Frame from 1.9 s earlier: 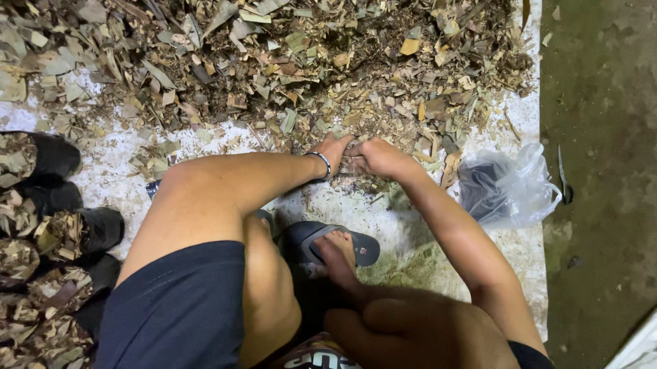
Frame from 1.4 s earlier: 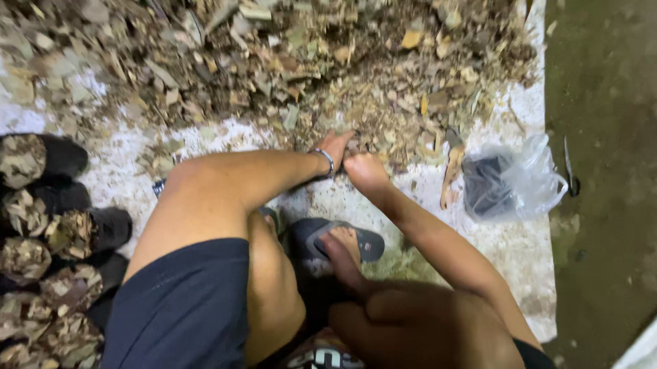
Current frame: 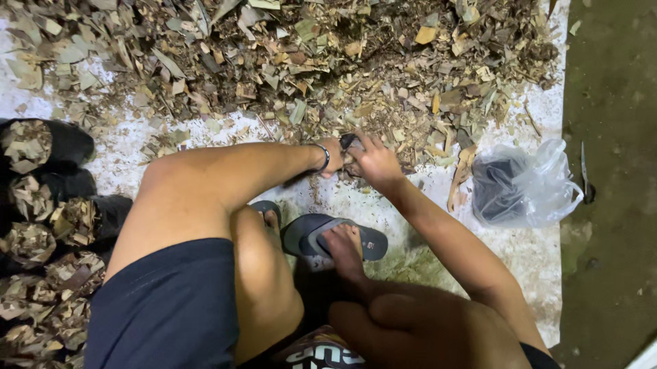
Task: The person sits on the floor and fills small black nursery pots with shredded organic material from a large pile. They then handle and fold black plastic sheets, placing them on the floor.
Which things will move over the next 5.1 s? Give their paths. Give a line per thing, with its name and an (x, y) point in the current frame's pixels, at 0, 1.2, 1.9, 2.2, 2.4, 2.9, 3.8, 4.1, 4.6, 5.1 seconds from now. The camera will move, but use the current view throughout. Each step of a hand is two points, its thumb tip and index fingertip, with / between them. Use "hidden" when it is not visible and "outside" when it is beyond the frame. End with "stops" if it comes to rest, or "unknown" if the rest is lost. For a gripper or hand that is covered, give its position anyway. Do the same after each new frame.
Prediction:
left hand: (341, 161)/(332, 169) (347, 174)/(334, 181) (343, 169)/(327, 172) (340, 174)/(335, 185) (339, 174)/(331, 175) (340, 169)/(330, 176) (335, 151)/(332, 151) (340, 155)/(331, 153) (334, 157)/(330, 158) (339, 159)/(334, 144)
right hand: (357, 169)/(352, 151) (349, 172)/(351, 149) (359, 174)/(356, 150) (345, 171)/(355, 152) (341, 174)/(357, 144) (345, 173)/(361, 146) (343, 170)/(345, 161) (349, 173)/(340, 162) (346, 170)/(339, 162) (355, 176)/(344, 171)

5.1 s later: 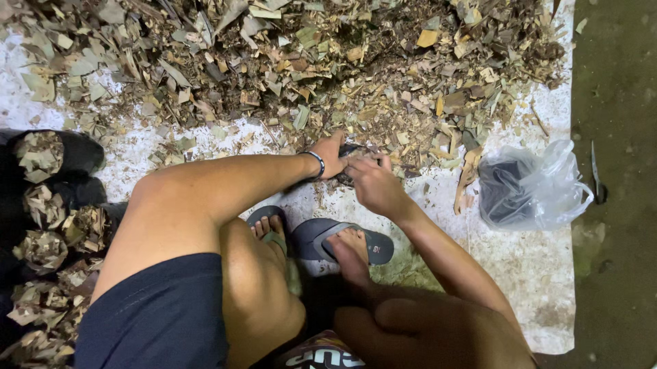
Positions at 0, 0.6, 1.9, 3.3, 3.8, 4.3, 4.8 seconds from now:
small black plastic nursery pot: (352, 164) (358, 165) (356, 161) (363, 168) stops
left hand: (344, 161)/(339, 146) (349, 182)/(330, 164) (347, 146)/(353, 139) (354, 176)/(372, 167) (364, 179)/(365, 176) (361, 179)/(357, 177) (355, 181)/(359, 179)
right hand: (361, 179)/(349, 173) (380, 173)/(378, 156) (351, 175)/(357, 155) (379, 180)/(382, 175) (369, 180)/(374, 183) stops

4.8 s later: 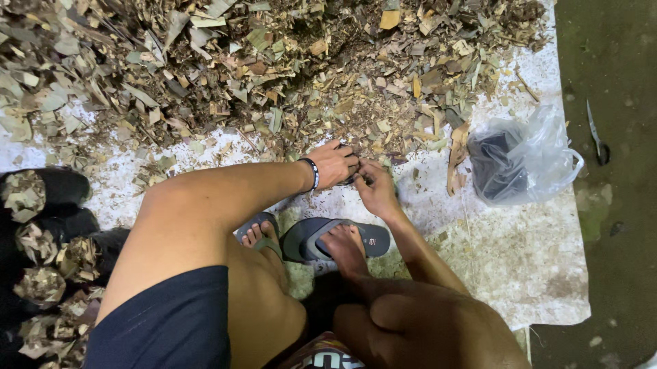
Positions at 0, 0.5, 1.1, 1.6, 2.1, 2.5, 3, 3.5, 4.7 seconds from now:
small black plastic nursery pot: (349, 166) (353, 163) (339, 160) (337, 157) (335, 158) (335, 158) (342, 156) (345, 159) (349, 161)
left hand: (341, 177)/(345, 173) (346, 172)/(344, 159) (328, 139)/(319, 136) (327, 156)/(334, 140) (337, 149)/(344, 129) (321, 150)/(319, 140) (325, 151)/(323, 150) (325, 156)/(320, 153) (337, 176)/(346, 174)
right hand: (357, 176)/(360, 177) (361, 159)/(359, 157) (378, 148)/(357, 130) (376, 146)/(374, 136) (345, 162)/(335, 147) (345, 173)/(339, 142) (345, 175)/(331, 152) (338, 172)/(333, 154) (357, 182)/(359, 177)

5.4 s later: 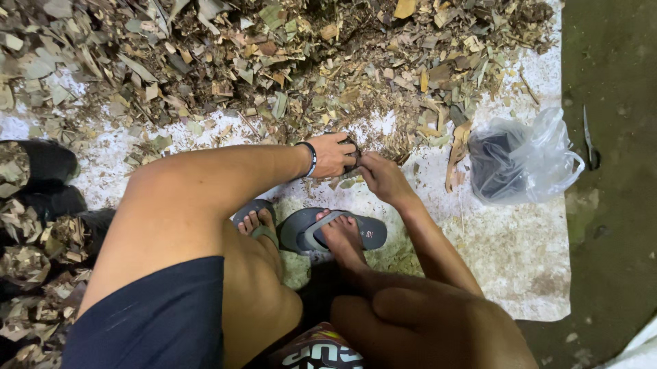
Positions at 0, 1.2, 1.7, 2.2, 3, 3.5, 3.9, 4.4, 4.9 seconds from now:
small black plastic nursery pot: (348, 157) (354, 154) (340, 150) (347, 149) (343, 139) (341, 144) (338, 144) (346, 146) (349, 147)
left hand: (333, 172)/(327, 169) (351, 164)/(345, 155) (332, 140)/(325, 132) (331, 140)/(328, 125) (336, 118)/(339, 114) (316, 143)/(313, 133) (324, 138)/(323, 133) (325, 136)/(323, 121) (334, 169)/(326, 147)
right hand: (357, 168)/(360, 164) (365, 152)/(363, 152) (371, 159)/(367, 144) (375, 161)/(378, 138) (323, 161)/(338, 135) (354, 154)/(348, 146) (330, 172)/(331, 140) (380, 168)/(380, 147) (373, 149)/(368, 127)

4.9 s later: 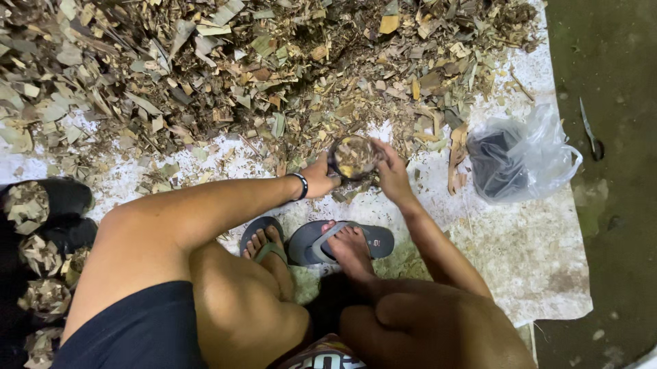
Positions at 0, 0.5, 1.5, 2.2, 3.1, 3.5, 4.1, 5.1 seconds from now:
left hand: (340, 180)/(332, 159) (339, 141)/(338, 136) (342, 145)/(341, 139) (337, 152)/(334, 149) (338, 180)/(336, 176) (350, 184)/(360, 162) (350, 162)/(345, 161) (320, 141)/(326, 135)
right hand: (377, 159)/(371, 137) (358, 175)/(364, 145) (364, 169)/(359, 159) (336, 188)/(339, 163) (370, 166)/(372, 168) (371, 166)/(371, 168) (365, 167)/(365, 168) (367, 144)/(350, 119)

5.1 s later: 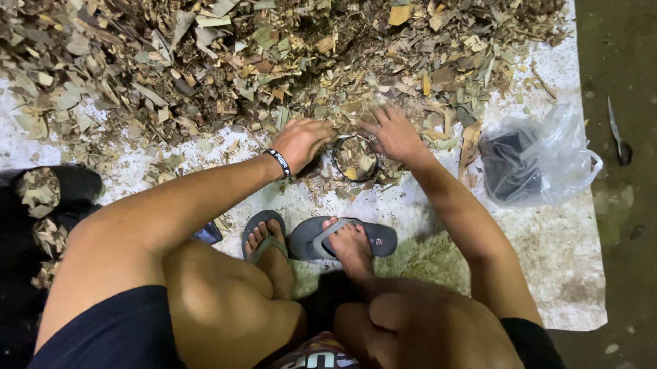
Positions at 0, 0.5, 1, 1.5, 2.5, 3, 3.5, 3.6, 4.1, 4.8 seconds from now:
small black plastic nursery pot: (354, 158) (361, 157) (362, 158) (360, 156) (261, 149) (92, 149) (74, 148) (56, 147) (56, 147) (51, 159)
left hand: (329, 142)/(335, 136) (343, 163)/(331, 160) (343, 170)/(352, 151) (346, 167)/(352, 159) (271, 177)/(221, 149) (125, 151)/(61, 165) (99, 143)/(63, 181) (102, 143)/(75, 188) (132, 104)/(92, 86) (121, 137)/(105, 127)
right hand: (377, 147)/(360, 121) (389, 143)/(387, 136) (387, 154)/(389, 142) (377, 157)/(380, 153) (295, 142)/(294, 141) (268, 171)/(265, 160) (285, 163)/(284, 152) stops

